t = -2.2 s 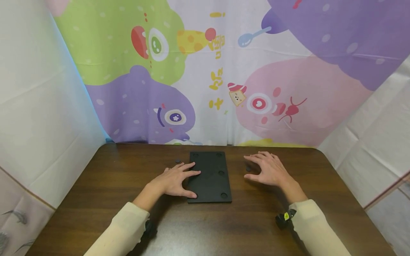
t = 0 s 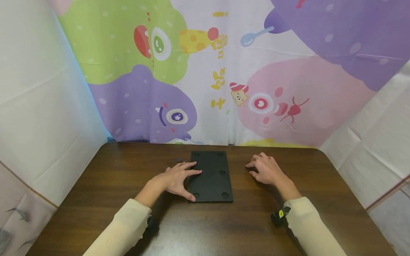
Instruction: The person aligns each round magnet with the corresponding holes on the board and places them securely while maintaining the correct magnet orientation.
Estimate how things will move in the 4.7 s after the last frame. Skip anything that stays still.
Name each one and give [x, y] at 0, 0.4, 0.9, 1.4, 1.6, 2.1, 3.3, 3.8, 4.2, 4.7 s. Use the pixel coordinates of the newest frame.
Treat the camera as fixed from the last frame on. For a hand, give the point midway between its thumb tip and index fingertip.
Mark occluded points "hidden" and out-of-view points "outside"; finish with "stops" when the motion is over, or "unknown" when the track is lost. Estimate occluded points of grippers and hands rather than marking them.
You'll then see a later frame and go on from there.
small round black magnet: [250, 169] [250, 169] [250, 169] [249, 170] [249, 170] [248, 166] [242, 162] [238, 160] [236, 158] [233, 157]
right hand: [244, 168] [244, 167] [244, 168] [245, 169] [245, 168] [244, 165] [238, 161] [233, 159] [231, 158] [229, 156]

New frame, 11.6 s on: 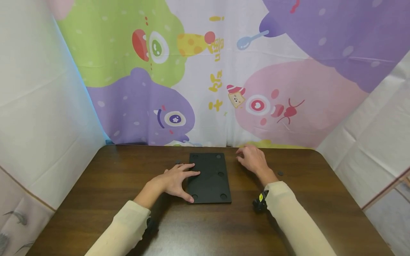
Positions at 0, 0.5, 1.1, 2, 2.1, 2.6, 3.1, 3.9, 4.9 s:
right hand: [234, 155] [239, 154] [246, 153] [248, 157] [248, 157] [249, 159] [250, 160] stops

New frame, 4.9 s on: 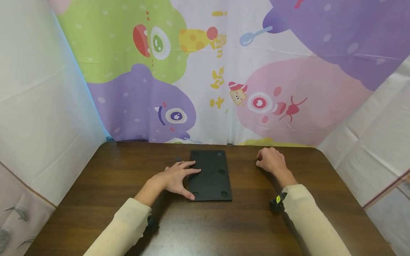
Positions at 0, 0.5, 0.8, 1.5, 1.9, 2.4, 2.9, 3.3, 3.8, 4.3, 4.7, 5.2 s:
small round black magnet: [259, 160] [258, 160] [258, 159] [256, 159] [255, 159] [253, 160] [250, 162] [248, 162] [245, 164] [241, 164] [237, 165] [233, 166]
right hand: [253, 159] [252, 158] [253, 158] [250, 158] [249, 157] [248, 158] [245, 160] [243, 162] [241, 162] [237, 163] [234, 164] [230, 165]

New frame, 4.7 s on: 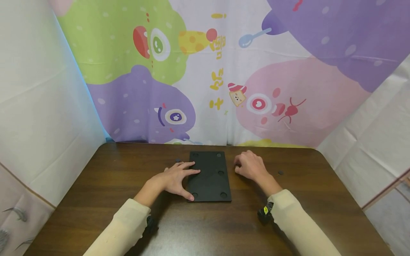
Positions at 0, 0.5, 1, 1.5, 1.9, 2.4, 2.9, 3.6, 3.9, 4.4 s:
small round black magnet: [236, 166] [232, 167] [229, 168] [225, 168] [222, 169] [221, 170] [220, 172] [221, 173] hidden hidden
right hand: [233, 165] [229, 166] [225, 166] [222, 166] [218, 167] [217, 168] stops

